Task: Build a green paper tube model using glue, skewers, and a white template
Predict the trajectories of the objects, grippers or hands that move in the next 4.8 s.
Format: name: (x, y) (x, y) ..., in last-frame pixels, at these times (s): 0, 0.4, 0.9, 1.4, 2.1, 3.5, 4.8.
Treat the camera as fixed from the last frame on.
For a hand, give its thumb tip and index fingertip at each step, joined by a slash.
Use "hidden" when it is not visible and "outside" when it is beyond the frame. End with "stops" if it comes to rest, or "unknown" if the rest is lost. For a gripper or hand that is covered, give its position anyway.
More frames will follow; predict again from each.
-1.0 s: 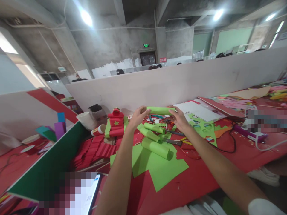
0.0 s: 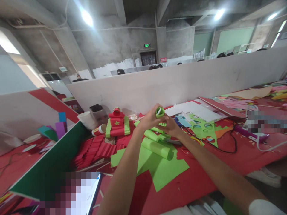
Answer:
green paper tube with inner support: (160, 115) (163, 113) (164, 116) (166, 118) (158, 118) stops
left hand: (168, 118)/(164, 113) (170, 122)/(170, 111) (168, 123)/(171, 113) (170, 125)/(174, 113) (157, 105)/(153, 103) (159, 113)/(158, 115) (160, 113)/(158, 118)
right hand: (157, 126)/(156, 117) (159, 122)/(159, 116) (161, 121)/(161, 113) (163, 120)/(163, 115) (159, 122)/(154, 117) (162, 115)/(155, 121) (158, 121)/(155, 124)

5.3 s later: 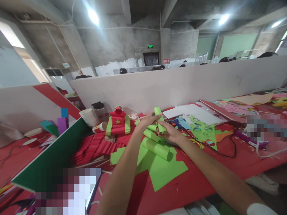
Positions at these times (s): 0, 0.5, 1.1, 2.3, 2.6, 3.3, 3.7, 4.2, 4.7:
green paper tube with inner support: (160, 120) (162, 118) (167, 114) (163, 119) (162, 120) (162, 123) (161, 121) (160, 124) (155, 123)
left hand: (163, 116)/(160, 118) (165, 118)/(163, 115) (170, 121)/(173, 112) (168, 119)/(169, 115) (169, 115)/(165, 116) (166, 114)/(164, 117) (161, 115)/(163, 115) (155, 122)/(158, 120) (145, 119)/(147, 118)
right hand: (158, 121)/(156, 124) (155, 126)/(157, 124) (162, 122)/(161, 118) (160, 127)/(160, 121) (158, 128)/(160, 124) (157, 129)/(159, 123) (158, 127)/(159, 122) (157, 131)/(157, 122) (157, 130)/(158, 122)

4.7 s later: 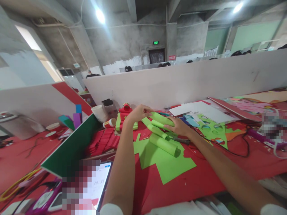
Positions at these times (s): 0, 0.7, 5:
green paper tube with inner support: (162, 119) (160, 119) (145, 130)
white L-shaped template sheet: (204, 110) (204, 110) (191, 80)
left hand: (152, 115)/(155, 114) (150, 122)/(151, 118) (155, 120)/(154, 118)
right hand: (164, 127)/(164, 119) (165, 124)/(165, 115) (210, 101)/(212, 97)

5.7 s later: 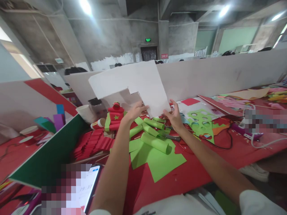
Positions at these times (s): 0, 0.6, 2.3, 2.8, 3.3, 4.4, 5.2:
white L-shaped template sheet: (141, 82) (159, 92) (161, 86) (155, 88) (139, 97) (143, 98) (144, 99)
dark gray pen: hidden hidden hidden hidden hidden (171, 116) (146, 126)
left hand: (151, 107)/(152, 103) (136, 133)/(139, 133) (138, 130)/(141, 131) (150, 111)/(150, 111) (136, 102)/(138, 102) (139, 104)/(139, 104) (141, 105)/(140, 104)
right hand: (164, 111)/(170, 100) (166, 115)/(167, 112) (170, 111)/(169, 106) (168, 112)/(166, 108) (168, 125)/(168, 124) (169, 123)/(170, 124) (141, 129)/(145, 134)

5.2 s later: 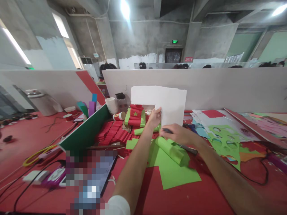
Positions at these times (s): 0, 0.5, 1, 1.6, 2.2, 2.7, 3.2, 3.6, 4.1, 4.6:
white L-shaped template sheet: (166, 103) (168, 102) (165, 101) (165, 96) (160, 95) stops
dark gray pen: (166, 131) (107, 164) (155, 115) (171, 114) (172, 117) (170, 121) (170, 120) (170, 119) (170, 119) (170, 114)
left hand: (162, 107)/(161, 107) (163, 108)/(162, 107) (158, 105)/(160, 108) (158, 99)/(161, 99) (153, 97)/(155, 97) stops
right hand: (162, 133)/(164, 138) (107, 173)/(110, 169) (155, 119)/(150, 121) (171, 111)/(168, 107) (167, 124)/(165, 123) (167, 126)/(164, 127) (167, 125)/(164, 126) (167, 124)/(164, 125) (167, 124)/(165, 125) (166, 118)/(164, 117)

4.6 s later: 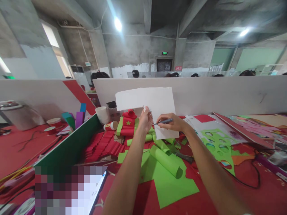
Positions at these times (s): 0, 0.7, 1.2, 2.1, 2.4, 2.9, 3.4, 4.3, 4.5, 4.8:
dark gray pen: (164, 122) (166, 115) (166, 115) (166, 116) (165, 119) (165, 118) (164, 119) (163, 122) (163, 124) (162, 127)
right hand: (160, 126)/(158, 125) (162, 116)/(159, 114) (162, 116)/(159, 114) (162, 118)/(160, 117) (161, 120)/(160, 120) (161, 120)/(160, 120) (161, 121)/(159, 121) (160, 126)/(158, 126) (160, 128)/(158, 129) (160, 131)/(158, 132)

